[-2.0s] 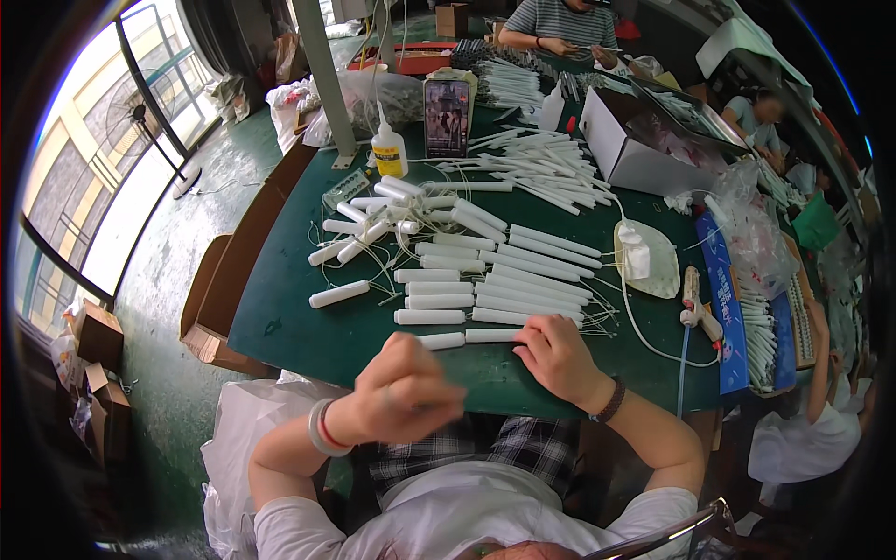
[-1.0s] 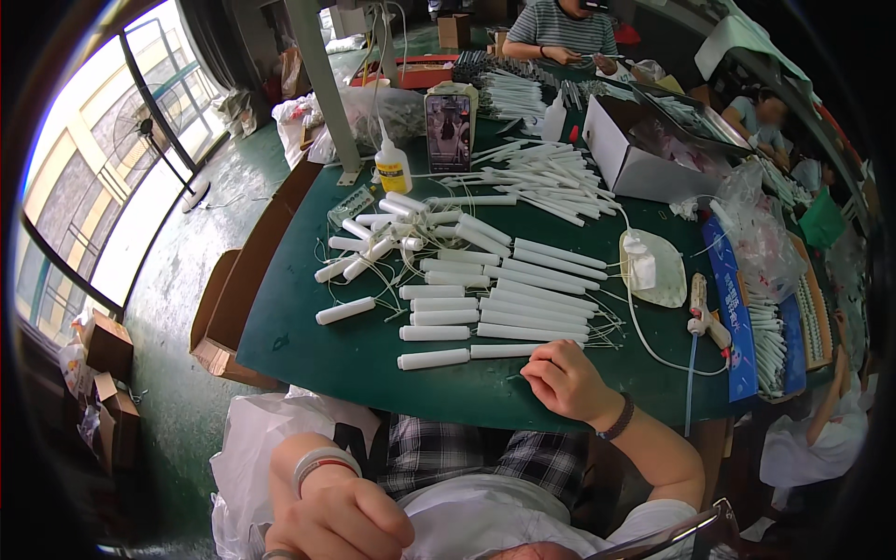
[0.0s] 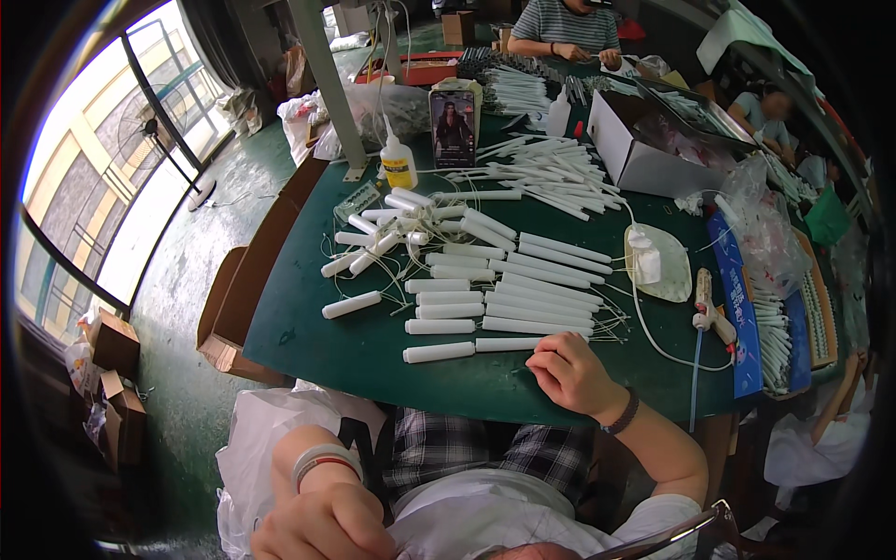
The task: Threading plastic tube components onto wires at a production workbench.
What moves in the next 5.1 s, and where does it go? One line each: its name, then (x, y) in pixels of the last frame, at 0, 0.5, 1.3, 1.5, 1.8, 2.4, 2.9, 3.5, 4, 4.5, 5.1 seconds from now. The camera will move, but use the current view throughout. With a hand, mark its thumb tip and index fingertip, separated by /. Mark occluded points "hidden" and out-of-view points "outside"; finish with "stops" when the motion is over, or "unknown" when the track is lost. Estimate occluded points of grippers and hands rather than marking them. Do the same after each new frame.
right hand: (538, 370)/(534, 365) (539, 369)/(535, 364) (588, 515)/(576, 497) outside (632, 503)/(591, 443) unknown

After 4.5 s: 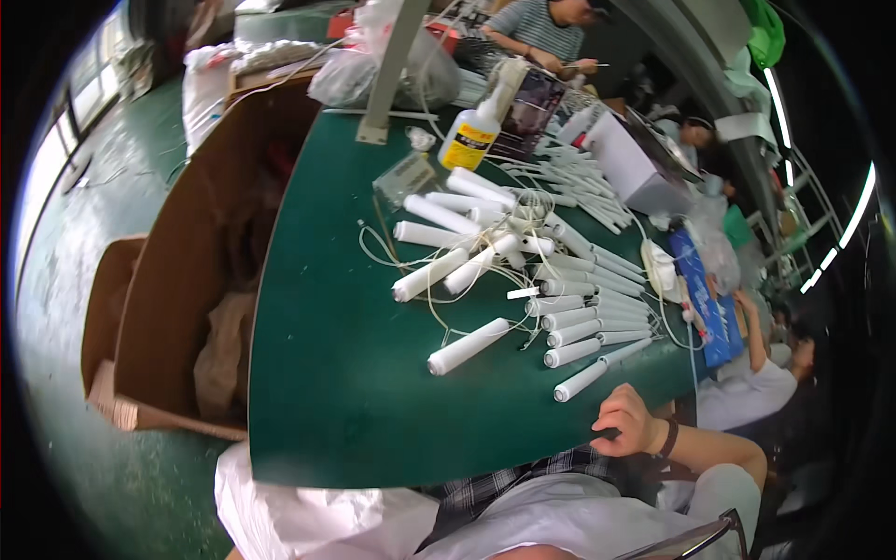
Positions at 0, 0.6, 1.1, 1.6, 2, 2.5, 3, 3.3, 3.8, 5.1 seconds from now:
bundle of white tapered tubes: hidden hidden hidden hidden hidden outside (638, 388) (652, 373) (659, 367) (669, 371)
left hand: (356, 332)/(352, 326) (364, 371)/(365, 364) (328, 405)/(330, 397) (273, 446)/(274, 436) (243, 516)/(247, 508) outside (631, 409)/(636, 367) (645, 406)/(647, 361) (638, 394)/(645, 364) (660, 350)/(658, 323)
right hand: (589, 441)/(598, 427) (590, 456)/(599, 433) (586, 452)/(597, 430) (576, 450)/(586, 430) (574, 450)/(579, 435) (589, 472)/(598, 449) (651, 433)/(640, 356) (660, 416)/(648, 345) (652, 395)/(659, 359) (639, 395)/(661, 358)

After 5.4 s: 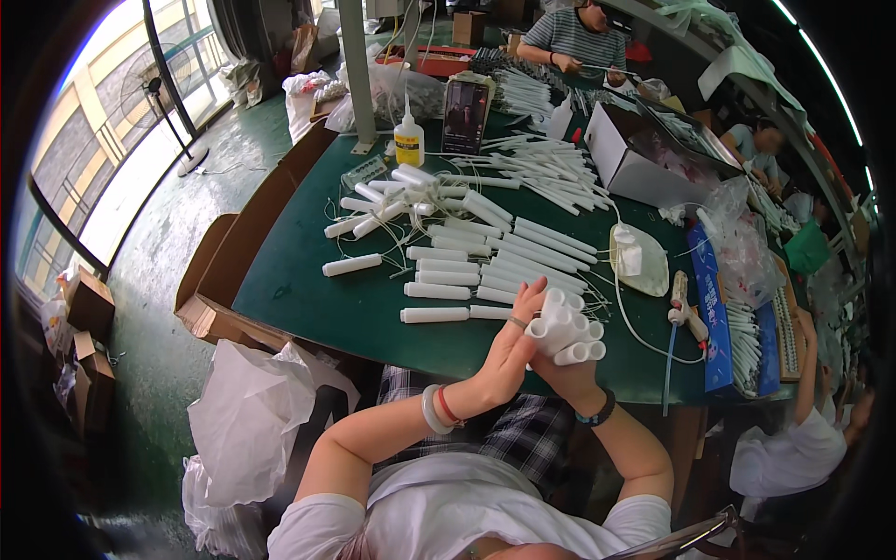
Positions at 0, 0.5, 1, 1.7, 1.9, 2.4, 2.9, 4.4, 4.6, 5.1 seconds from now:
bundle of white tapered tubes: (564, 328) (563, 352) (581, 354) (567, 365) (568, 369) (566, 366) (549, 274) (513, 378) (502, 373) (516, 372)
short white tube with wire: (353, 263) (353, 263) (353, 263) (353, 263) (353, 263) (322, 243) (333, 266) (349, 298) (350, 299) (353, 312)
single white tapered tube: hidden hidden hidden hidden hidden hidden (517, 282) (493, 357) (482, 351) (496, 351)
left hand: (525, 330)/(545, 297) (570, 377)/(555, 304) (437, 330)/(445, 297) (369, 245)/(355, 236) (379, 230)/(366, 227) (377, 227)/(371, 227) (369, 293)/(371, 289) (369, 345)/(387, 324) (374, 348)/(392, 333) (375, 378)/(404, 346)
right hand: (528, 350)/(538, 313) (525, 366)/(536, 342) (534, 372)/(543, 347) (518, 366)/(530, 338) (517, 369)/(531, 339) (516, 365)/(529, 339) (510, 333)/(503, 271) (539, 371)/(525, 349) (531, 368)/(517, 342) (541, 367)/(531, 344)

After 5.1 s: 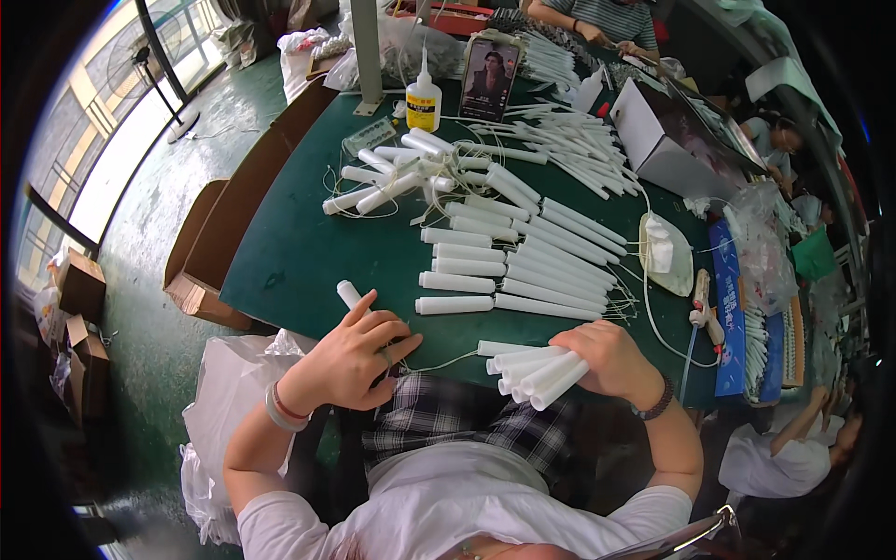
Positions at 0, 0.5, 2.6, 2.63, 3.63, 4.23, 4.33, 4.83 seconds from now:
short white tube with wire: (357, 304) (356, 306) (392, 326) (392, 326) (401, 322) (410, 321) (413, 320) (435, 329)
single white tapered tube: (519, 350) (521, 348) (543, 339) (543, 339) (538, 338) (538, 340) (535, 338) (531, 341)
left hand: (385, 380)/(417, 345) (402, 368)/(412, 344) (458, 352)/(485, 331) (460, 353)/(487, 332) (473, 342)/(485, 327) (483, 342)/(491, 333) (485, 342)/(493, 332) (446, 349)/(468, 331)
right hand: (566, 369)/(560, 346) (569, 370)/(559, 345) (587, 365)/(576, 341) (586, 364)/(575, 340) (574, 358)/(570, 335) (576, 355)/(571, 335) (574, 356)/(569, 336) (569, 355)/(560, 334)

